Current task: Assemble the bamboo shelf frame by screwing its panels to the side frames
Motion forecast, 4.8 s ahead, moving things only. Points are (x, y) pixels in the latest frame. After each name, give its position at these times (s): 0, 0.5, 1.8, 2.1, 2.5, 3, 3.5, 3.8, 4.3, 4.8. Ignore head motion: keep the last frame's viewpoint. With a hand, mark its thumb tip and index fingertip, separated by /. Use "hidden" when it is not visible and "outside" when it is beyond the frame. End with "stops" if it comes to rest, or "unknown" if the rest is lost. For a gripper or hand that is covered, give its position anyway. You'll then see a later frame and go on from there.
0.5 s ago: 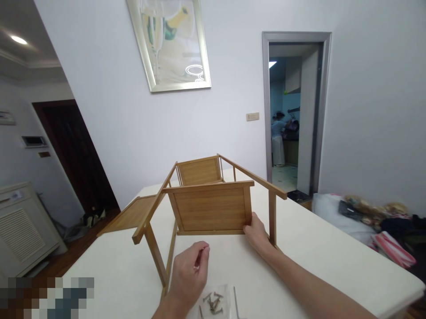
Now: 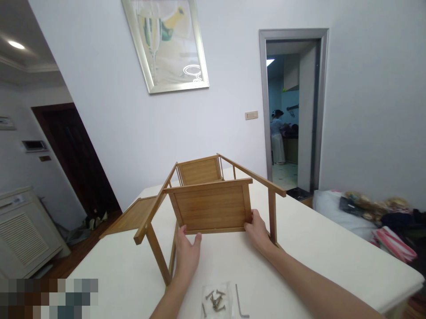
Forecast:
left hand: (195, 232)/(186, 225) (187, 221)/(181, 215) (182, 223)/(180, 224) unknown
right hand: (249, 227)/(246, 213) (247, 220)/(243, 207) (240, 203)/(241, 200) (241, 202)/(241, 203) (241, 203)/(241, 203) (240, 202)/(241, 203) (237, 207)/(241, 199) (245, 251)/(237, 246) (273, 210)/(272, 209) (239, 205)/(240, 208)

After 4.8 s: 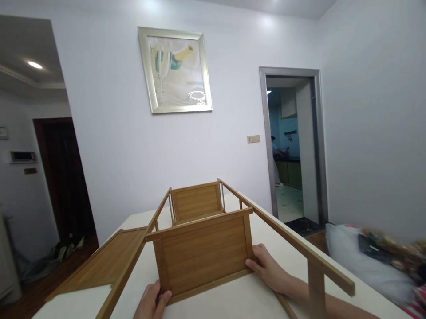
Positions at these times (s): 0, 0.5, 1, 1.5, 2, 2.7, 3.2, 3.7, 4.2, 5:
bamboo shelf panel: (204, 253) (203, 236) (200, 233) (200, 231) (201, 239) (201, 264) (200, 265) (200, 268) (207, 262) (205, 260)
left hand: (168, 288)/(169, 283) (171, 262)/(172, 264) (171, 253)/(171, 262) (173, 250)/(172, 255) (168, 263)/(167, 266) (157, 302)/(157, 301) (157, 301)/(157, 297) (158, 303)/(157, 301) (158, 303)/(158, 305) (160, 291)/(157, 287)
right hand: (247, 258)/(248, 262) (236, 239)/(241, 245) (233, 235)/(234, 237) (232, 234)/(236, 240) (237, 245)/(244, 253) (249, 274)/(257, 283) (252, 276)/(258, 277) (255, 278)/(255, 259) unknown

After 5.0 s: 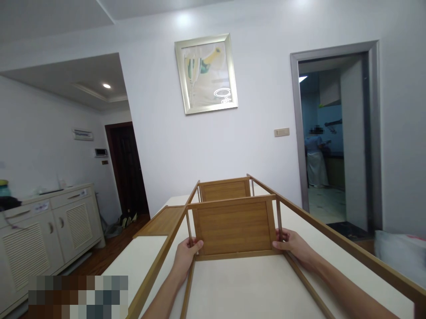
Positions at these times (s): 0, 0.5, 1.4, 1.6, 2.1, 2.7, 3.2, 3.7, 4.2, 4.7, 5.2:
left hand: (202, 240)/(199, 240) (202, 239)/(199, 237) (202, 243)/(200, 240) (202, 243)/(199, 240) (202, 243)/(200, 240) (202, 243)/(199, 241) (203, 242)/(198, 243) (203, 243)/(197, 242) (205, 251)/(198, 243) stops

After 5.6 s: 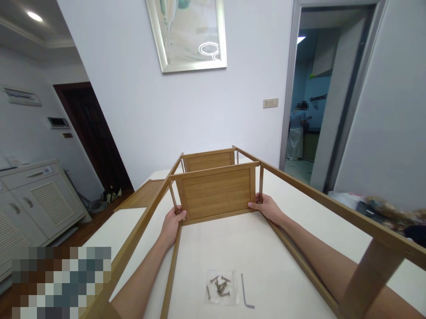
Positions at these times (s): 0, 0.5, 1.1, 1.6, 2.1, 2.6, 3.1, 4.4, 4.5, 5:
metal screw: hidden hidden hidden (224, 279) (195, 227) (166, 203) hidden hidden hidden hidden
left hand: (187, 211)/(184, 208) (181, 210)/(174, 209) (220, 275)/(227, 276) (218, 277)/(224, 279) (194, 230)/(194, 230) (166, 204)/(165, 203) (160, 181)/(162, 182) (164, 179)/(165, 180) stops

